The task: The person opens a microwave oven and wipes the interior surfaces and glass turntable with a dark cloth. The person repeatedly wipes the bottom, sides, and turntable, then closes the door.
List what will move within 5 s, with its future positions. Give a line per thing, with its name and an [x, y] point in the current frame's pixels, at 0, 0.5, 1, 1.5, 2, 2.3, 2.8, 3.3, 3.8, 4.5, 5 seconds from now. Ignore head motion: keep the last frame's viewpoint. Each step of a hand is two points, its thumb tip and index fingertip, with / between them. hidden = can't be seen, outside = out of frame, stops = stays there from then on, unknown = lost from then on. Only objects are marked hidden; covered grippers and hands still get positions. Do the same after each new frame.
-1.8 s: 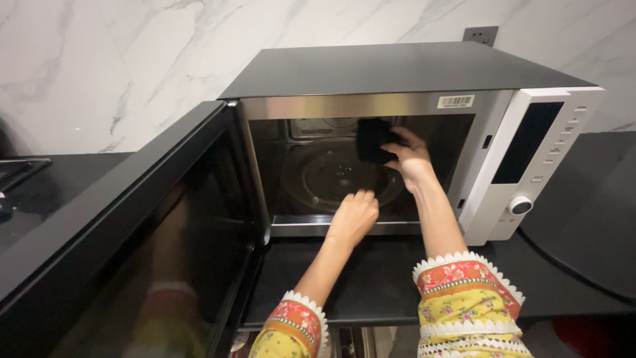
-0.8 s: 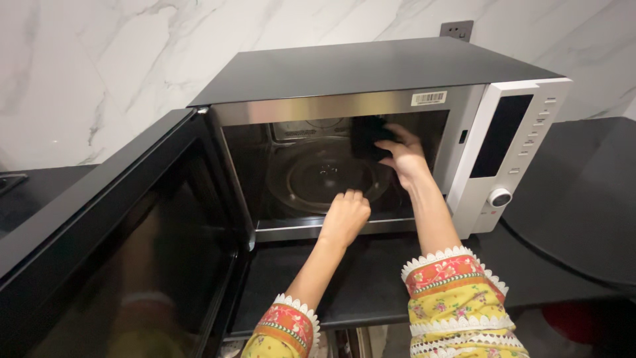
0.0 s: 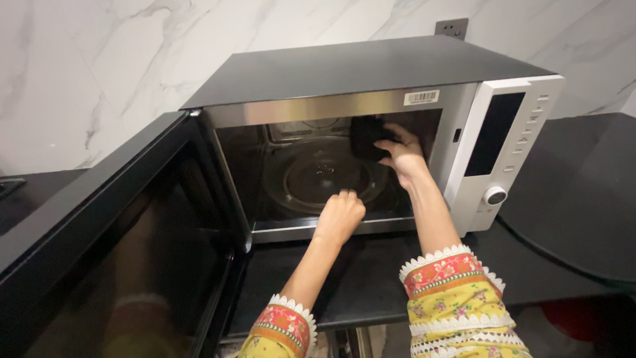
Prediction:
left hand: [353, 209]/[351, 208] [352, 209]/[351, 203] [354, 212]/[352, 209] [323, 210]/[323, 210] [347, 213]/[346, 199] [362, 208]/[361, 191] [371, 201]/[368, 203] [348, 212]/[342, 195] [365, 204]/[357, 183] [364, 208]/[364, 184] [267, 194]/[262, 190]

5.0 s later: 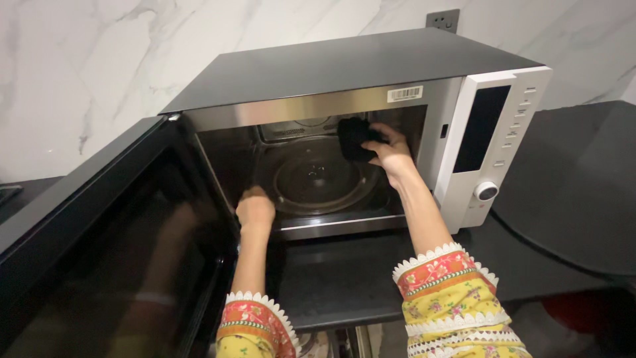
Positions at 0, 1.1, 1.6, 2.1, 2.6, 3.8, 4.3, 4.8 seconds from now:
dark cloth: [357, 139] [354, 138] [353, 139] [349, 141] [341, 185] [311, 282] stops
left hand: [263, 195]/[258, 192] [277, 211]/[282, 204] [278, 215]/[280, 205] [279, 211]/[283, 206] [272, 208]/[281, 199] [273, 207]/[275, 201] [279, 208]/[284, 199] [284, 207]/[288, 197]
right hand: [366, 145]/[368, 126] [364, 145]/[368, 126] [362, 144]/[365, 127] [358, 146]/[359, 129] [355, 174]/[342, 163] [367, 174]/[377, 164] [366, 175]/[382, 156] [368, 173]/[377, 171]

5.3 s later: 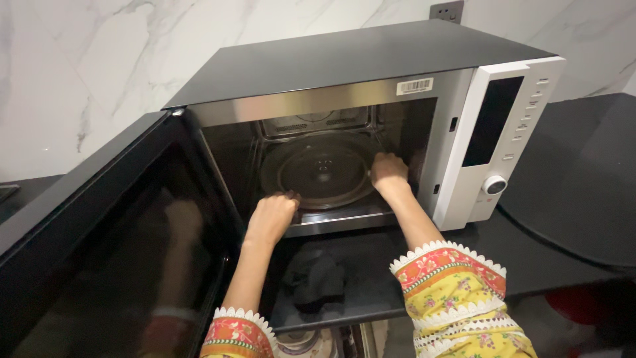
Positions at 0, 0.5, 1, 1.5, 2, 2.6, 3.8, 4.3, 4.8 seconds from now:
left hand: [290, 206]/[292, 206] [290, 213]/[288, 194] [294, 215]/[295, 198] [277, 209]/[286, 195] [264, 211]/[277, 195] [300, 215]/[301, 207] [280, 193]/[278, 189] [289, 194]/[282, 197] [295, 203]/[290, 205]
right hand: [368, 171]/[380, 165] [361, 176]/[372, 170] [371, 171]/[370, 171] [371, 177]/[363, 166] [375, 176]/[362, 170] [378, 172]/[363, 159] [378, 168]/[375, 163] [370, 167]/[361, 158] [361, 180]/[350, 170]

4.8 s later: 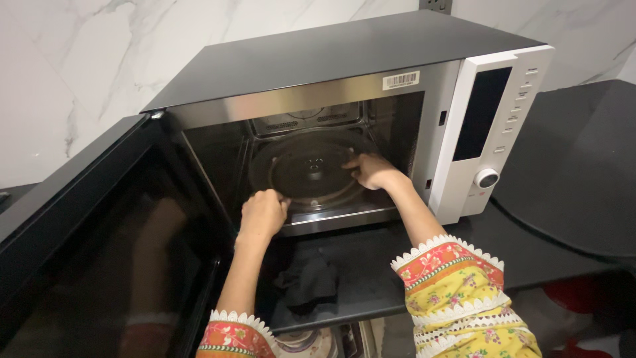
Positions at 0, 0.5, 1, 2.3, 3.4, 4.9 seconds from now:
left hand: [287, 201]/[282, 204] [310, 216]/[299, 200] [307, 209]/[304, 199] [290, 195]/[272, 207] [295, 213]/[278, 202] [273, 201]/[261, 202]
right hand: [354, 176]/[343, 166] [359, 170]/[347, 162] [363, 164]/[350, 154] [342, 184]/[336, 176] [353, 164]/[348, 157] [335, 214]/[318, 188]

